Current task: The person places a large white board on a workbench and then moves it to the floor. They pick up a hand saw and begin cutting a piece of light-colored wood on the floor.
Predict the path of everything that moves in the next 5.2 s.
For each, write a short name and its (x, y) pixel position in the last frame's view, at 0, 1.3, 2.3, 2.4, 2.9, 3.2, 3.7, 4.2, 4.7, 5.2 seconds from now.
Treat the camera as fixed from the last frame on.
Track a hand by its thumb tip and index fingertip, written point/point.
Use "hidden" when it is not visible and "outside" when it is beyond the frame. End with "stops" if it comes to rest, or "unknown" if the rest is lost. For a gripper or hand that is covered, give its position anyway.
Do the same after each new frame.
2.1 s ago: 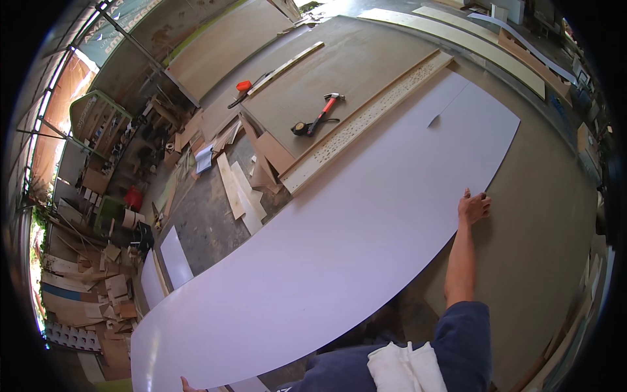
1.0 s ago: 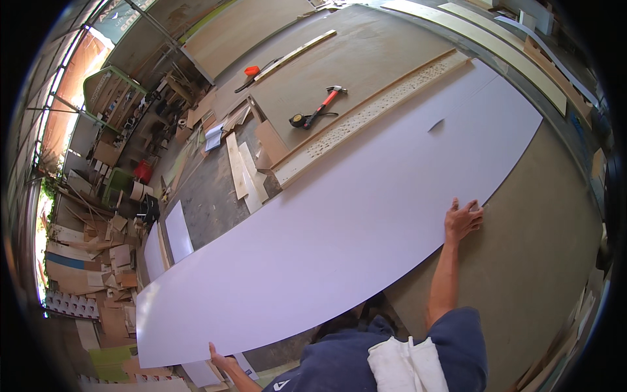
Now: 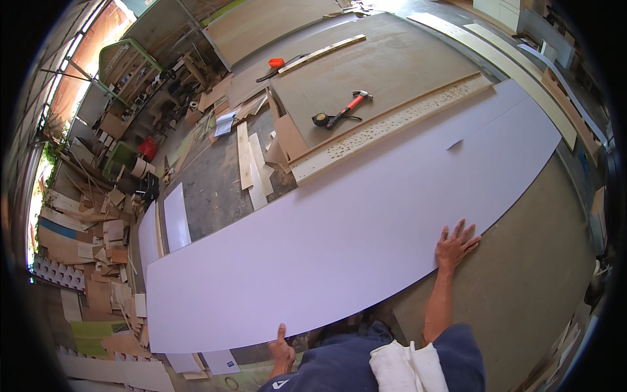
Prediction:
wide white laminate sheet: (358, 223) (398, 221) (385, 217) (384, 217) (397, 207) (407, 205) (407, 196) (421, 197) (423, 195) (437, 193)
left hand: (284, 326)/(277, 321) (299, 320)/(302, 317) (246, 333)/(248, 330) (247, 334)/(250, 332) (271, 330)/(274, 330) (286, 322)/(290, 322) (274, 312)/(274, 309) (304, 302)/(304, 300) (327, 291)/(327, 290) (356, 279)/(356, 279)

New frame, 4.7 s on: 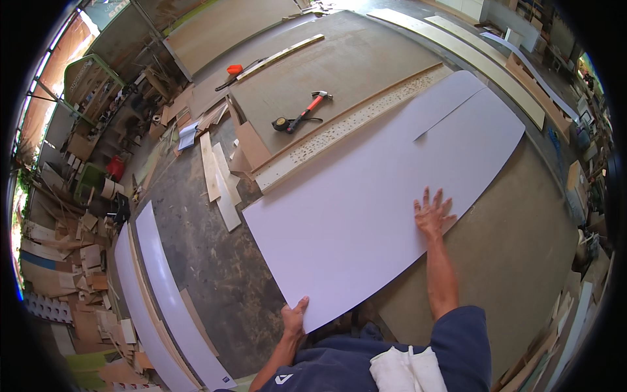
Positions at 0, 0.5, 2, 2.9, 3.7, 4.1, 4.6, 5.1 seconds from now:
wide white laminate sheet: (392, 191) (405, 188) (441, 163) (429, 164) (444, 168) (445, 166) (452, 160) (456, 156)
left hand: (306, 298)/(306, 296) (333, 282)/(333, 282) (389, 248)/(381, 254) (333, 211)/(348, 197) (323, 171)/(357, 159) (329, 164)/(364, 153) (348, 157)/(380, 139) (359, 154)/(384, 138)

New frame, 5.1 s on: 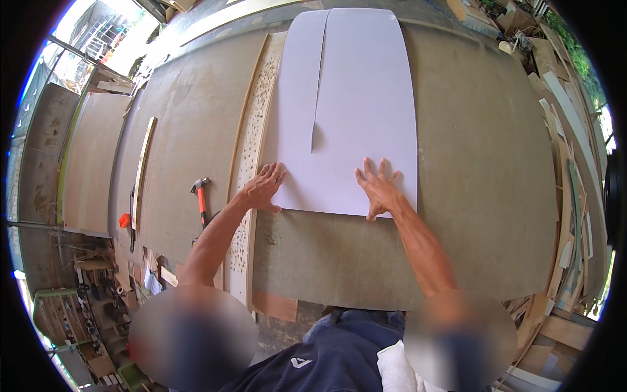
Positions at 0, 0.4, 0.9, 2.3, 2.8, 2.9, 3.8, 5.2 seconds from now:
wide white laminate sheet: (358, 108) (359, 102) (363, 92) (381, 78) (424, 120) (429, 135) (399, 145) (435, 149)
narrow white laminate strip: hidden hidden (302, 81) (247, 47) (175, 155) (193, 159) (191, 153) (191, 153)
left hand: (278, 207)/(283, 170) (278, 192)/(284, 160) (283, 170)/(285, 144) (208, 97)/(216, 78) (139, 296)/(136, 278) (160, 321)/(156, 304) (301, 324)/(296, 319) (406, 273)/(396, 269)
right hand: (375, 218)/(361, 170) (377, 201)/(361, 154) (379, 178)/(361, 134) (412, 158)/(401, 140) (459, 261)/(452, 236) (457, 273)/(451, 248) (507, 282)/(511, 288) (475, 230)/(473, 223)

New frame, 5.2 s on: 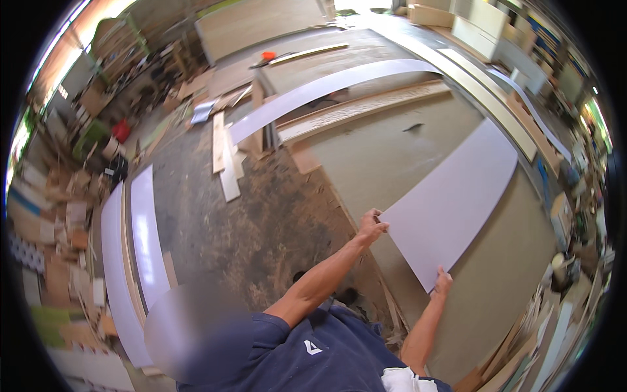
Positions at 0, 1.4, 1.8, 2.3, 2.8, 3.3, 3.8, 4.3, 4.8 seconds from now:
wide white laminate sheet: (458, 201) (191, 315) (208, 257) (137, 209) (89, 260) (88, 302) (81, 289) (82, 279) (117, 299)
left hand: (385, 224)/(382, 217) (91, 335)/(93, 335) (139, 322)/(141, 319) (147, 323)/(151, 321) (144, 366)/(147, 363) outside (147, 382)/(149, 378) (140, 375)/(142, 372) (147, 389)/(151, 389)
right hand: (441, 266)/(442, 268) (353, 316)/(360, 307) (245, 226)/(258, 213) (62, 153)/(69, 141) (38, 199)/(42, 193) (51, 236)/(53, 235) (54, 219)/(55, 219) (60, 208)/(60, 206) (142, 285)/(146, 283)

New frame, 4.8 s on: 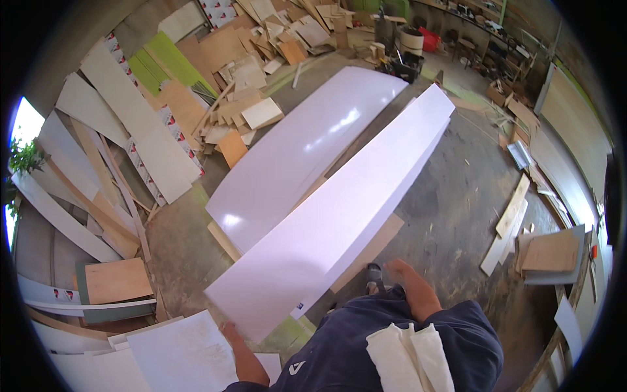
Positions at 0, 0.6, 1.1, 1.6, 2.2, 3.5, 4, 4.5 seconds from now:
wide white laminate sheet: (338, 211) (488, 170) stops
left hand: (234, 310)/(236, 311) (341, 311)/(342, 308) (319, 310)/(315, 311) (430, 298)/(429, 299) (524, 289)/(522, 289) (573, 297)/(573, 294) (588, 288)/(588, 288) (598, 265)/(597, 265)
right hand: (399, 261)/(400, 261) (405, 356)/(406, 355) (419, 372)/(421, 369) (437, 389)/(438, 386) (449, 379)/(450, 378) (539, 357)/(539, 356) (564, 346)/(562, 342) unknown

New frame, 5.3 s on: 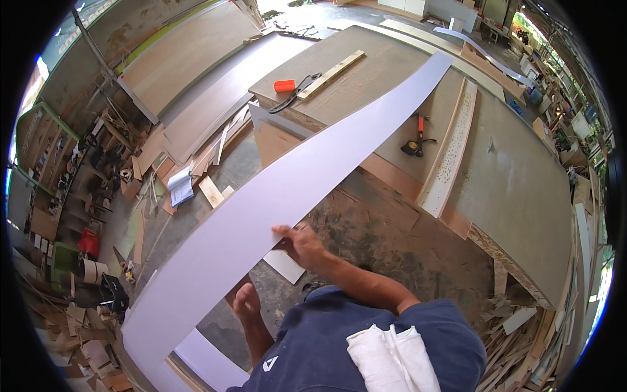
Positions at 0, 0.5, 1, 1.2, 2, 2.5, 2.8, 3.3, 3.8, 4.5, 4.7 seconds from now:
narrow white laminate strip: (279, 191) (232, 243) (228, 305) (225, 298) (196, 202) (186, 146) (190, 111) (197, 85) (228, 55) (282, 24) (295, 20)
left hand: (237, 285)/(221, 265) (145, 335)/(136, 331) outside outside (100, 301)/(101, 302) (91, 227)/(90, 230) (99, 182)/(98, 185) (119, 119)/(121, 120) (155, 72)/(157, 72) (208, 28)/(207, 29) (227, 21)/(224, 20)
right hand: (277, 226)/(273, 225) (328, 214)/(313, 213) (357, 184)/(351, 182) (351, 169)/(345, 166) (296, 100)/(306, 91) (268, 57)/(276, 57) (248, 51)/(257, 51) (242, 39)/(252, 38) (267, 18)/(277, 18) (306, 2)/(311, 4) outside/(324, 2)

